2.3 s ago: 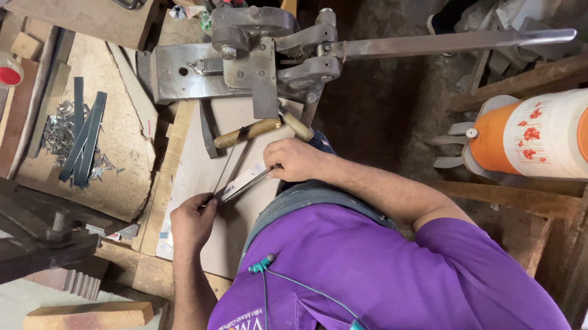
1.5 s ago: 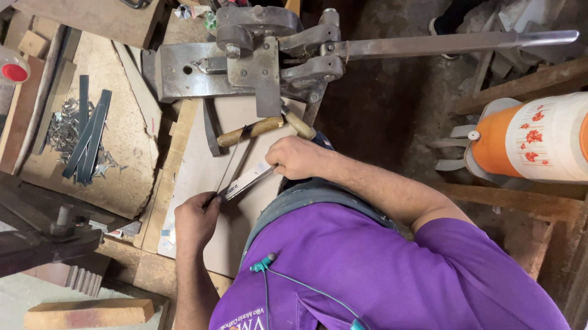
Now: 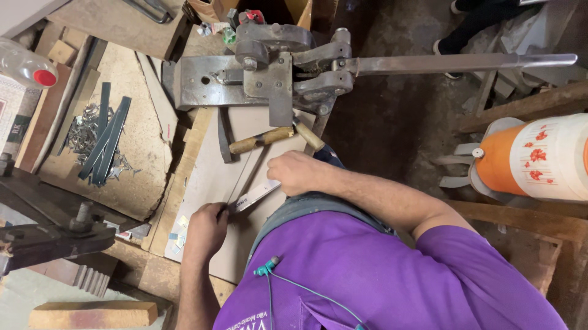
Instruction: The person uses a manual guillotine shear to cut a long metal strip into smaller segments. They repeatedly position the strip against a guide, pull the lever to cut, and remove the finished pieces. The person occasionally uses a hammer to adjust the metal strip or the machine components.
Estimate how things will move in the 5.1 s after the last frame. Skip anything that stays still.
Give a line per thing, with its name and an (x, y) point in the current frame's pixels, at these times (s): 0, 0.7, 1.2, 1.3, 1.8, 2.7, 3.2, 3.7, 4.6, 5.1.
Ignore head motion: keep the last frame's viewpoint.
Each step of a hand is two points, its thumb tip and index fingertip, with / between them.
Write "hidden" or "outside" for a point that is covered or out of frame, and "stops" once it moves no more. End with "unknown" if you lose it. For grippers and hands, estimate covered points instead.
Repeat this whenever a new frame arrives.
bent dark steel strip: (237, 183) (243, 182) (243, 183) (244, 183) (245, 183) (239, 184) (243, 165) (244, 153) (231, 141) (166, 177)
pale wooden template with logo: (254, 195) (259, 197) (257, 200) (259, 200) (260, 198) (258, 195) (262, 180) (260, 171) (250, 158) (195, 166)
left hand: (226, 211)/(226, 206) (229, 217)/(229, 213) (229, 218)/(229, 216) (229, 218)/(229, 216) (231, 217)/(231, 213) (227, 219)/(216, 204) (228, 204)/(211, 189) (225, 189)/(209, 173) (215, 169)/(207, 155) (203, 178)/(171, 155)
right hand: (285, 182)/(279, 180) (285, 191)/(276, 181) (280, 180)/(277, 179) (283, 179)/(279, 179) (280, 183)/(276, 180) (287, 191)/(275, 177) (296, 177)/(284, 162) (301, 169)/(289, 151) (294, 163)/(289, 146) (266, 161)/(251, 138)

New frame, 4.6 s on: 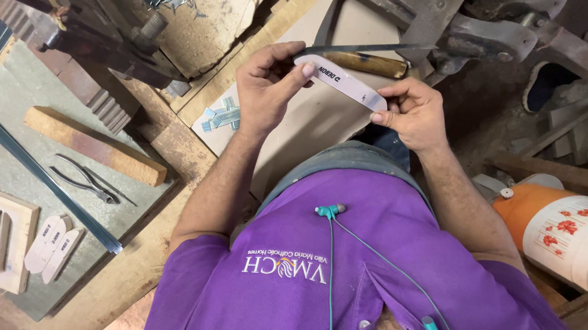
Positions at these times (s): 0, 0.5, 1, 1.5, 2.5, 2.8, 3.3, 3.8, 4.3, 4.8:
bent dark steel strip: (345, 49) (271, 42) outside outside outside outside (241, 6) (308, 39) (334, 37) (333, 41)
pale wooden template with logo: (341, 82) (309, 51) outside outside outside outside (300, 34) (321, 72) (329, 77) (329, 80)
wooden-handled hammer with long steel head: (358, 60) (357, 57) (344, 89) outside outside (382, 46) (350, 90) (351, 80) stops
left hand: (308, 70)/(302, 48) (310, 71)/(295, 17) outside outside outside outside (269, 32)/outside (274, 72)/(268, 37) (282, 79)/(282, 65) (266, 69)/(282, 67)
right hand: (375, 115)/(382, 93) (345, 95)/(350, 60) (345, 102)/(339, 76) (405, 1)/outside outside (376, 73)/(389, 6) (350, 101)/(362, 66) (342, 85)/(343, 62) (348, 84)/(351, 61) (345, 85)/(351, 64)

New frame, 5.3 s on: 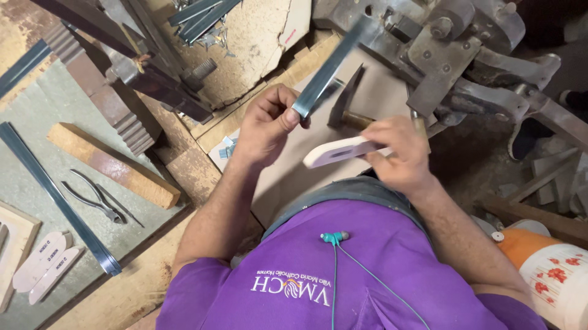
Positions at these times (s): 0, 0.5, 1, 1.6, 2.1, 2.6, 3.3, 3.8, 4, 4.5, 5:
bent dark steel strip: (322, 78) (348, 48) (394, 5) (401, 6) outside (400, 2) (398, 5) outside outside outside outside
pale wooden template with logo: (342, 151) (310, 163) stops
long steel machine lever: (562, 121) (562, 121) (559, 155) (560, 163) (557, 160) (558, 160) (557, 163) (560, 165) (561, 165) (555, 164) (556, 157)
left hand: (298, 115)/(296, 111) (342, 83)/(337, 68) (385, 29)/outside (386, 25)/outside (384, 25)/outside (386, 28)/outside (382, 28)/outside (382, 28)/outside (385, 27)/outside (393, 19)/outside (395, 17)/outside
right hand: (361, 153)/(367, 137) (397, 142)/(402, 125) (533, 172)/(560, 175) (541, 180)/(561, 184) (548, 178)/(570, 181) (548, 182)/(567, 180) (540, 187)/(559, 186) (540, 182)/(560, 182) (541, 184)/(561, 183) (532, 180)/(558, 183) (524, 169)/(551, 173)

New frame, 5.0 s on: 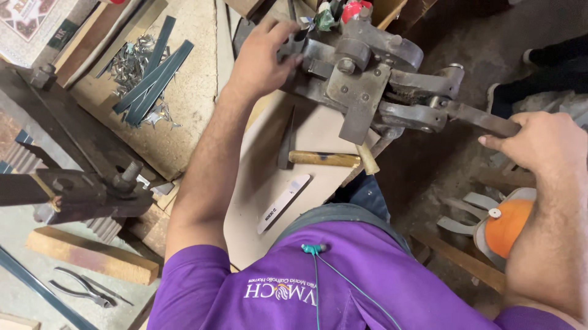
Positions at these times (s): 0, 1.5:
bent dark steel strip: (299, 39) (245, 187)
long steel machine lever: (501, 126) (461, 120)
left hand: (299, 59)/(299, 28) (223, 210)/(213, 204)
right hand: (481, 143)/(510, 137) (331, 191)/(333, 179)

